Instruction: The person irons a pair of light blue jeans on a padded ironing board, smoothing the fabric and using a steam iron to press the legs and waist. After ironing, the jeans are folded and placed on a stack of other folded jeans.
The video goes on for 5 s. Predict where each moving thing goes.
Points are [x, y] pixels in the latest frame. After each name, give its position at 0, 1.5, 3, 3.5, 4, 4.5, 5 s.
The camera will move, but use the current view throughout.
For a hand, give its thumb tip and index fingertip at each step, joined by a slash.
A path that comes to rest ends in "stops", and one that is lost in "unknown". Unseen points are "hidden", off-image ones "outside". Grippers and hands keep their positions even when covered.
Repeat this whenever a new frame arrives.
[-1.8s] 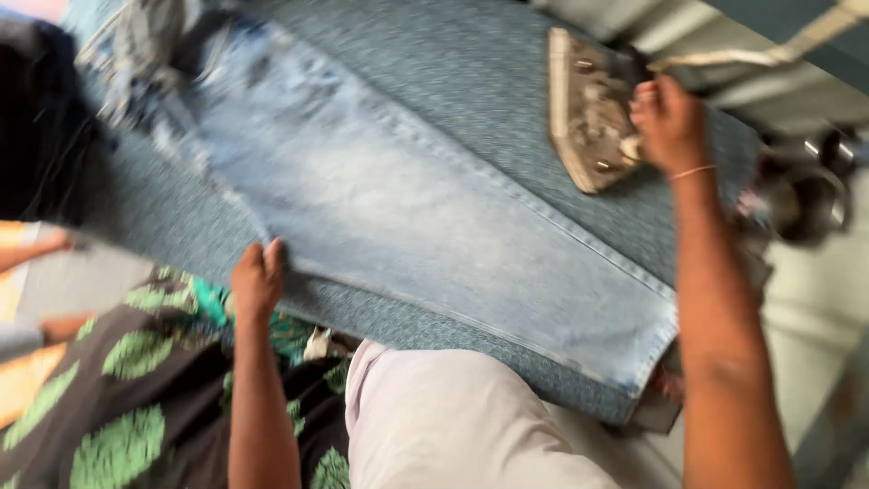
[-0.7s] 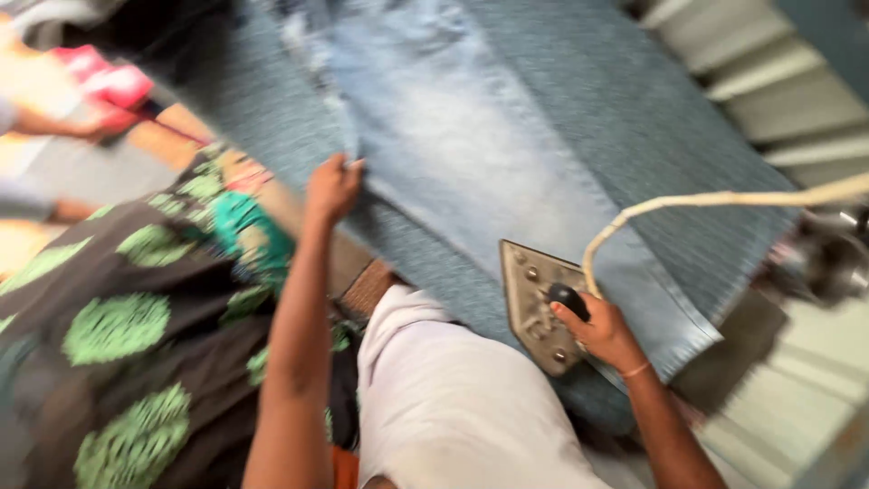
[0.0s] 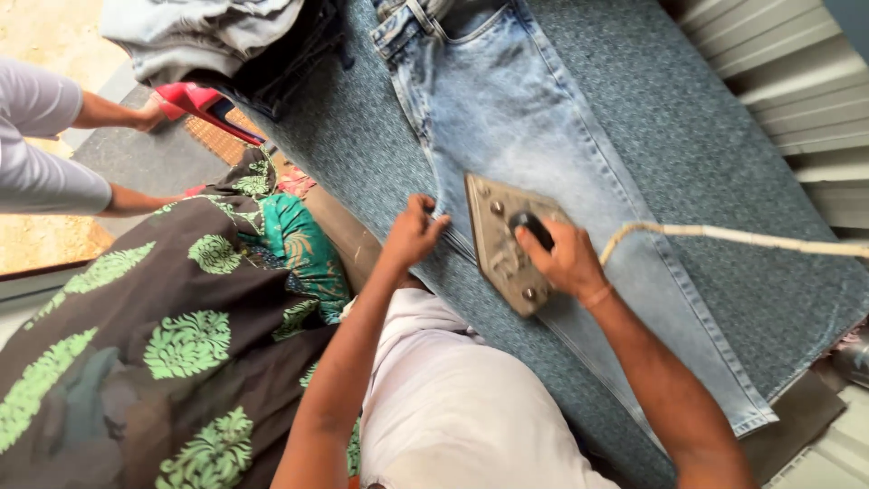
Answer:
metal iron with black handle: [519, 240] [454, 97] [432, 7] [455, 71] stops
left hand: [446, 220]/[428, 205] outside [347, 26]/[340, 25] [531, 243]/[529, 214] [482, 241]/[453, 203] [465, 236]/[448, 196] [558, 285]/[555, 235]
right hand: [520, 233]/[527, 240] [448, 52]/[466, 85] [434, 31]/outside [688, 381]/[719, 381] [682, 419]/[723, 423] [585, 354]/[630, 349] [620, 372]/[656, 369]

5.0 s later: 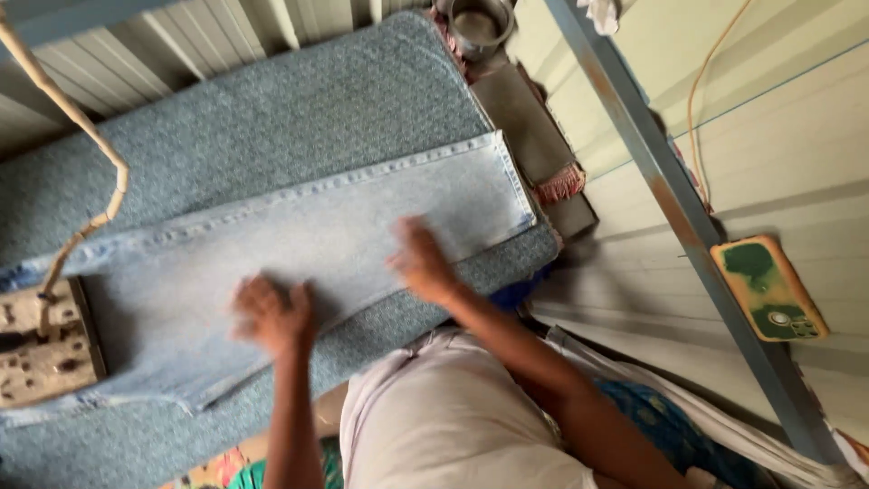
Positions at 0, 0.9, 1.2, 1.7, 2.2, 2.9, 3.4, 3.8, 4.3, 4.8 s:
metal iron with black handle: [38, 345] [38, 345] [38, 345] [38, 345] outside [250, 274] [280, 254] [146, 253] [90, 249] [47, 269]
left hand: [298, 283]/[247, 273] [371, 253]/[331, 233] [372, 254]/[331, 233] [155, 380]/[171, 391] [175, 373]/[183, 379] [191, 372]/[196, 382] [87, 355]/[96, 383] outside outside outside
right hand: [391, 252]/[399, 217] outside [456, 163]/[405, 187] [329, 212]/[329, 237] outside [182, 278]/[209, 276] [213, 251]/[252, 247] [46, 254]/[101, 247] outside/[39, 244] outside

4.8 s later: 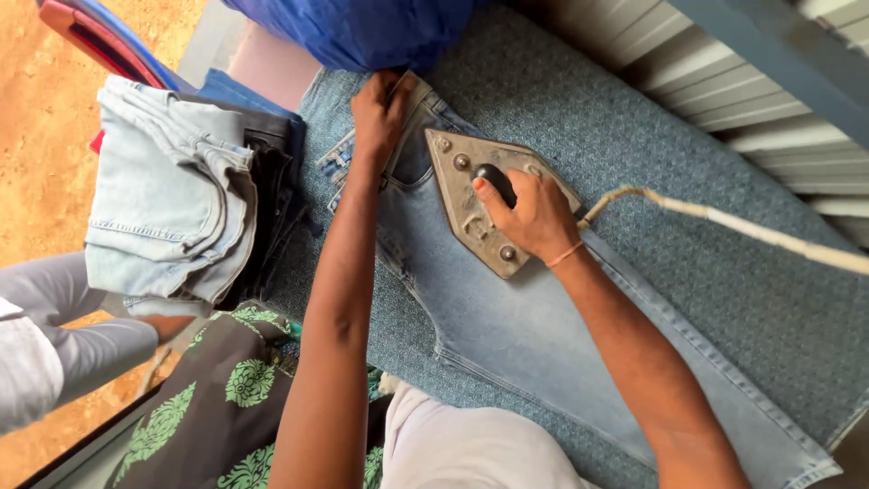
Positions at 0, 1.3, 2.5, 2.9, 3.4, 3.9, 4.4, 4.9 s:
metal iron with black handle: [492, 198] [447, 172] [476, 209] [476, 209] [470, 191] [523, 237] [689, 416] [695, 435]
left hand: [411, 72]/[401, 71] [373, 109]/[366, 117] [680, 418]/[679, 376] [483, 346]/[447, 317] [487, 335]/[453, 305] [488, 338]/[458, 306] [523, 349]/[496, 324] [633, 392]/[604, 351]
right hand: [478, 188]/[498, 200] [426, 150]/[447, 151] [773, 459]/[810, 452] [773, 445]/[814, 442] [520, 231]/[524, 189] [537, 240]/[532, 204] [733, 455]/[733, 419] [751, 486]/[745, 449]

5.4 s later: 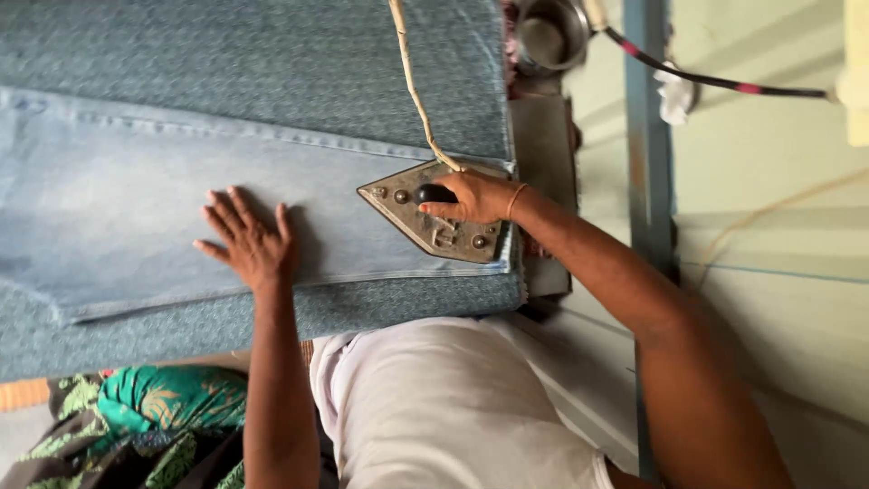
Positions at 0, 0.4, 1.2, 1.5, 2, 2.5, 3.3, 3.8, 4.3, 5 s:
metal iron with black handle: [441, 209] [444, 210] [431, 231] [430, 227] [421, 222] [451, 223] [386, 174] [309, 51] [271, 21] [271, 21]
left hand: [281, 205]/[230, 190] [278, 205]/[227, 189] [282, 204]/[230, 187] [282, 203]/[231, 186] [283, 202]/[232, 185] [282, 204]/[231, 188] [133, 239]/[68, 251] [136, 237]/[80, 244] [160, 464]/[171, 388] outside
right hand: [427, 212]/[438, 203] [429, 213]/[440, 206] [430, 253]/[442, 234] [425, 247]/[439, 228] [404, 221]/[425, 218] [440, 229]/[455, 219] [376, 149]/[397, 163] outside/[317, 4] [426, 165]/[442, 125] [484, 174]/[507, 156]

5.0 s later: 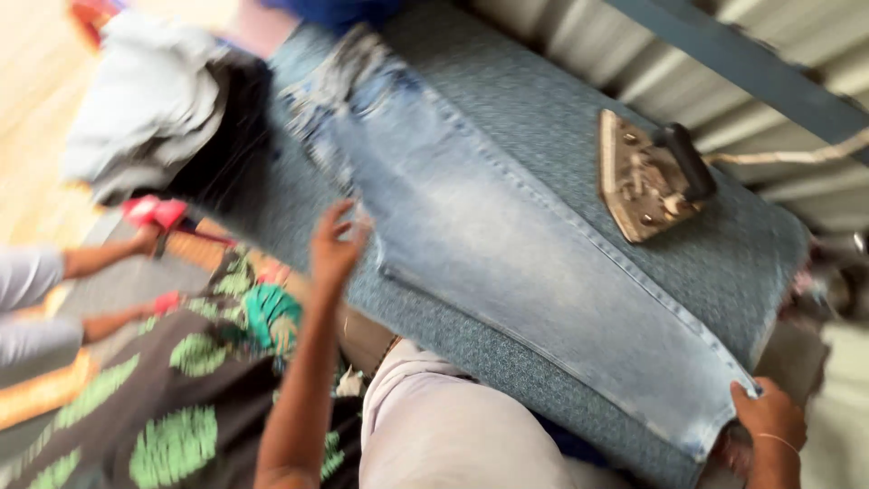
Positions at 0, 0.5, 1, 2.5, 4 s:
light blue jeans: [482, 231] [473, 241] [479, 214] [468, 235] [468, 235]
left hand: [359, 215]/[356, 195] [403, 100]/[417, 92] unknown
right hand: [725, 379]/[751, 376] outside [851, 483]/[856, 488] [617, 364]/[649, 346] [482, 224]/[505, 195]

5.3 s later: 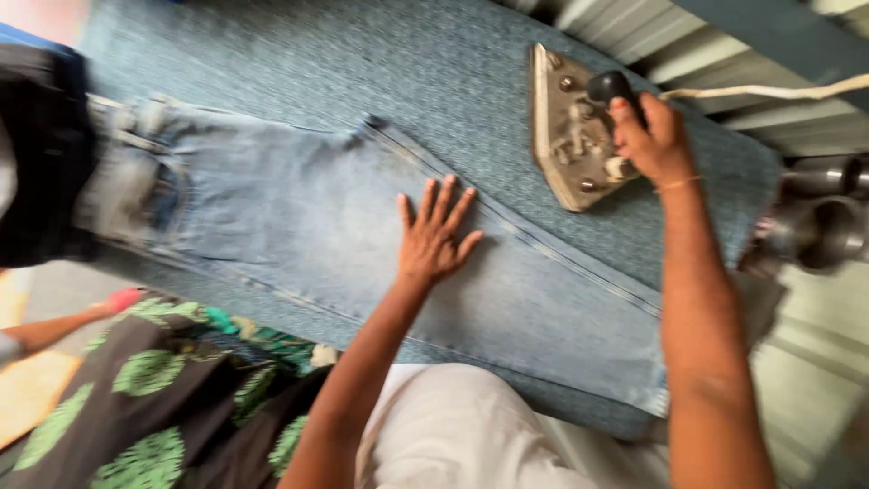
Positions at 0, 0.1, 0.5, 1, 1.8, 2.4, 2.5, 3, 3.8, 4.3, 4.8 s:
metal iron with black handle: [581, 129] [582, 129] [550, 172] [496, 327] [367, 226] [320, 215] [289, 198] [225, 146] [198, 162] [156, 152] [185, 169]
left hand: [481, 234]/[468, 188] [482, 233]/[470, 187] [472, 221]/[470, 185] [298, 228]/[255, 206] [149, 94]/[144, 108] [138, 95]/[138, 105] [136, 93]/[136, 103] [128, 89]/[131, 98] [133, 133]/[136, 138] [110, 204]/[102, 183] [288, 281]/[266, 256]
right hand: [614, 101]/[615, 119] [622, 100]/[613, 116] [587, 121]/[577, 151] [494, 342]/[509, 336] [341, 225]/[371, 224] [286, 221]/[316, 219] [257, 200]/[288, 205] [189, 121]/[230, 141] [149, 142]/[195, 146] [82, 134]/[130, 128] [614, 314]/[654, 301]

